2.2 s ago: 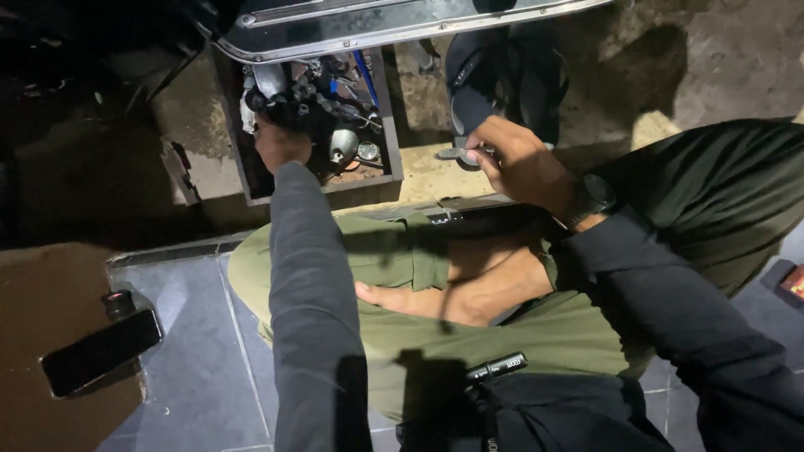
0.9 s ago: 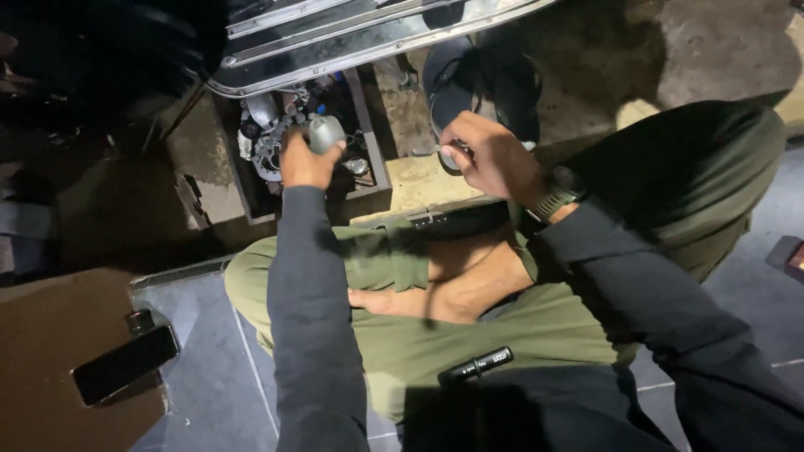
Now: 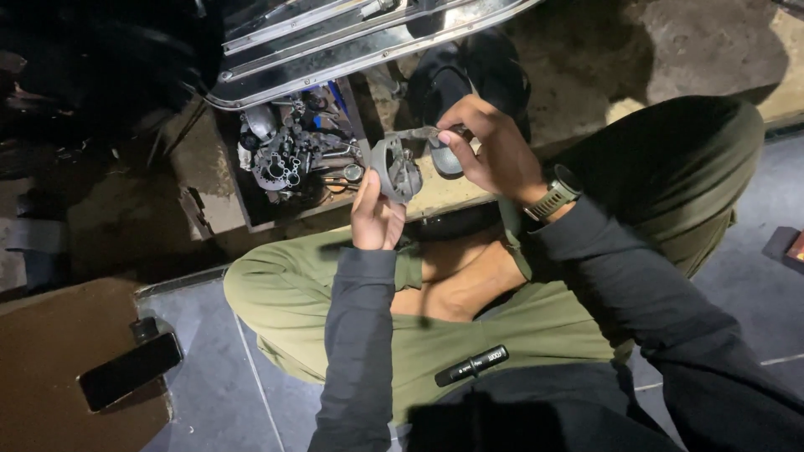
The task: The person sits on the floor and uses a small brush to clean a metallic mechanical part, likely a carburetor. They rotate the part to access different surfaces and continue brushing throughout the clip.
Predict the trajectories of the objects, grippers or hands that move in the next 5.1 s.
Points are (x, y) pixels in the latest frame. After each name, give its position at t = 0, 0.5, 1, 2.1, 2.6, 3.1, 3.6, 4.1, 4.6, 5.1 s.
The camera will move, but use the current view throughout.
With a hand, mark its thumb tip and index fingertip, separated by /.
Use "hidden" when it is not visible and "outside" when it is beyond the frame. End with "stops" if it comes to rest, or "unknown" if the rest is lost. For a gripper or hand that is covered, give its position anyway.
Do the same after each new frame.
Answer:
silver metal mechanical housing: (393, 169) (391, 173) (381, 176) (398, 166) (402, 172) (402, 173) (396, 167) (405, 173) (413, 181) (412, 174)
small blue-handled brush: (450, 134) (453, 138) (452, 146) (455, 139) (458, 146) (458, 141) (452, 141) (443, 169) (447, 174) (452, 171)
left hand: (371, 175)/(386, 149) (363, 173)/(392, 150) (353, 172)/(401, 168) (402, 182)/(391, 148) (368, 172)/(393, 147) (375, 172)/(391, 149) (414, 184)/(374, 149) (428, 187)/(379, 157) (436, 193)/(391, 159) (437, 191)/(386, 162)
right hand: (442, 135)/(447, 126) (443, 140)/(446, 130) (440, 150)/(441, 137) (448, 143)/(443, 135) (447, 166)/(436, 159) (447, 155)/(440, 151) (449, 149)/(446, 139) (435, 166)/(436, 171) (433, 182)/(442, 186) (435, 169)/(438, 174)

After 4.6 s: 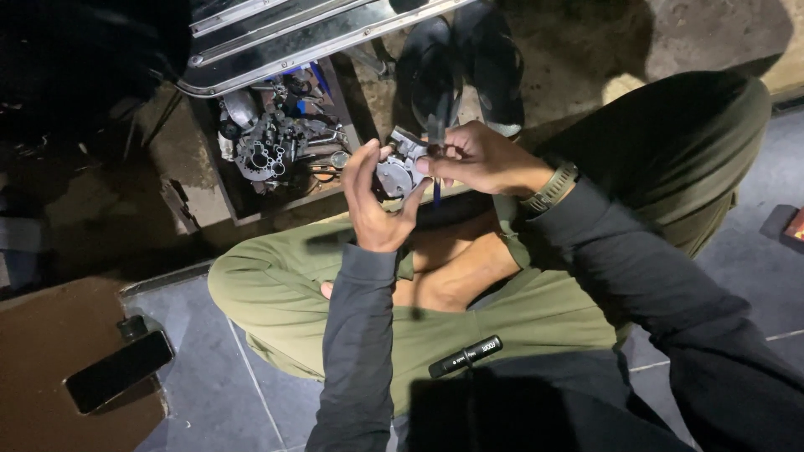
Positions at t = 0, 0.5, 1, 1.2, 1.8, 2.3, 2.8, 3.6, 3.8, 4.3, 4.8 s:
silver metal mechanical housing: (400, 168) (399, 162) (402, 164) (402, 163) (404, 166) (395, 157) (377, 157) (381, 156) (377, 157) (382, 159) (389, 160)
small blue-handled brush: (436, 161) (440, 157) (441, 157) (440, 158) (441, 157) (436, 148) (438, 140) (435, 141) (436, 136) (449, 124) (440, 130)
left hand: (425, 180)/(375, 147) (425, 178)/(370, 150) (423, 182)/(388, 144) (421, 182)/(383, 142) (435, 188)/(391, 141) (416, 174)/(376, 136) (347, 163)/(361, 137) (353, 161)/(368, 136) (349, 162)/(366, 135) (353, 161)/(370, 134) (364, 159)/(380, 137)
right hand: (421, 169)/(430, 173) (422, 156)/(427, 161) (423, 156)/(430, 165) (424, 154)/(437, 168) (423, 155)/(435, 166) (430, 152)/(428, 135) (434, 148)/(421, 140) (437, 163)/(408, 137) (432, 157)/(418, 146) (445, 142)/(431, 139) (437, 173)/(416, 171)

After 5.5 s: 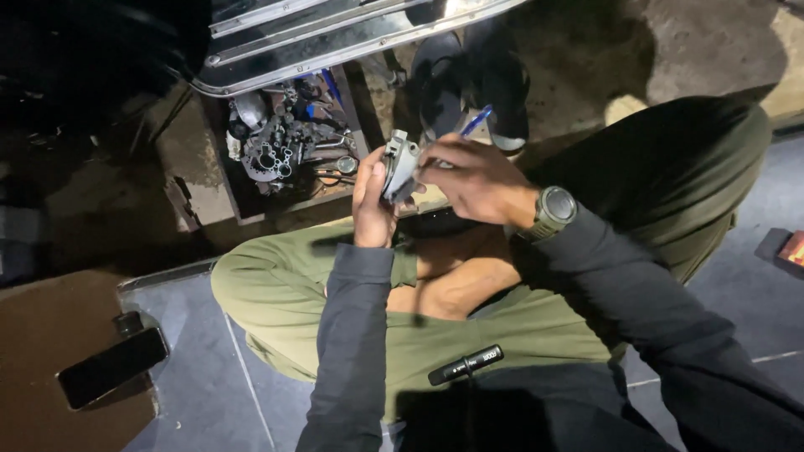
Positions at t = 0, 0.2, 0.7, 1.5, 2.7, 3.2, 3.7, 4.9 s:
small blue-handled brush: (452, 142) (471, 127) (456, 151) (452, 153) (458, 154) (445, 175) (447, 163) (436, 176)
right hand: (446, 183)/(424, 179) (457, 153)/(435, 147) (445, 177)/(427, 164) (436, 172)/(433, 165) (444, 164)/(440, 151) (433, 185)/(428, 175) (438, 170)/(433, 161) (420, 186)/(409, 163)

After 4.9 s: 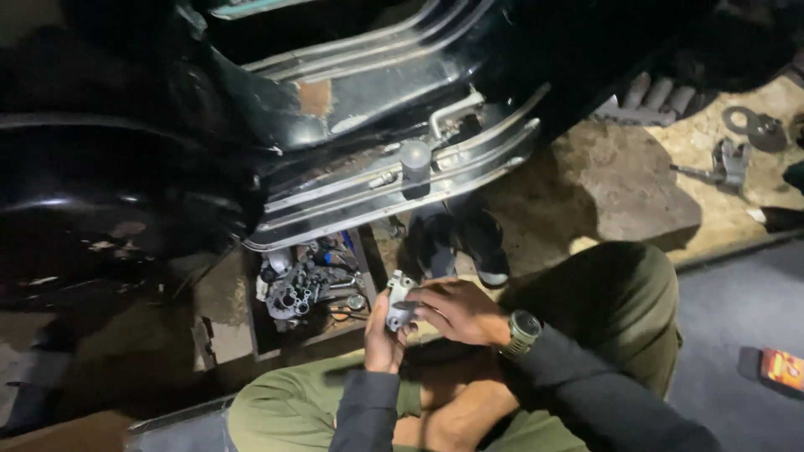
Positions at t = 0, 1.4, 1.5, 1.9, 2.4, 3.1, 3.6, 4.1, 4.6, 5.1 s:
silver metal mechanical housing: (401, 301) (399, 289) (398, 289) (399, 291) (400, 295) (402, 297) (401, 298) (403, 301) (403, 300) (397, 263)
small blue-handled brush: (432, 304) (429, 293) (428, 299) (433, 299) (431, 305) (431, 293) (431, 302) (434, 298) (431, 302) (437, 283)
left hand: (380, 299)/(397, 285) (375, 282)/(401, 268) (375, 282)/(400, 270) (379, 285)/(400, 275) (382, 290)/(402, 281) (381, 293)/(401, 283) (382, 292)/(401, 283) (384, 297)/(403, 288) (384, 296)/(402, 286) (374, 261)/(385, 240)
right hand: (420, 313)/(410, 295) (425, 299)/(412, 285) (421, 306)/(409, 293) (424, 303)/(411, 291) (423, 311)/(410, 296) (430, 300)/(417, 285) (423, 306)/(412, 292) (428, 304)/(416, 292) (427, 308)/(414, 296) (433, 290)/(416, 275)

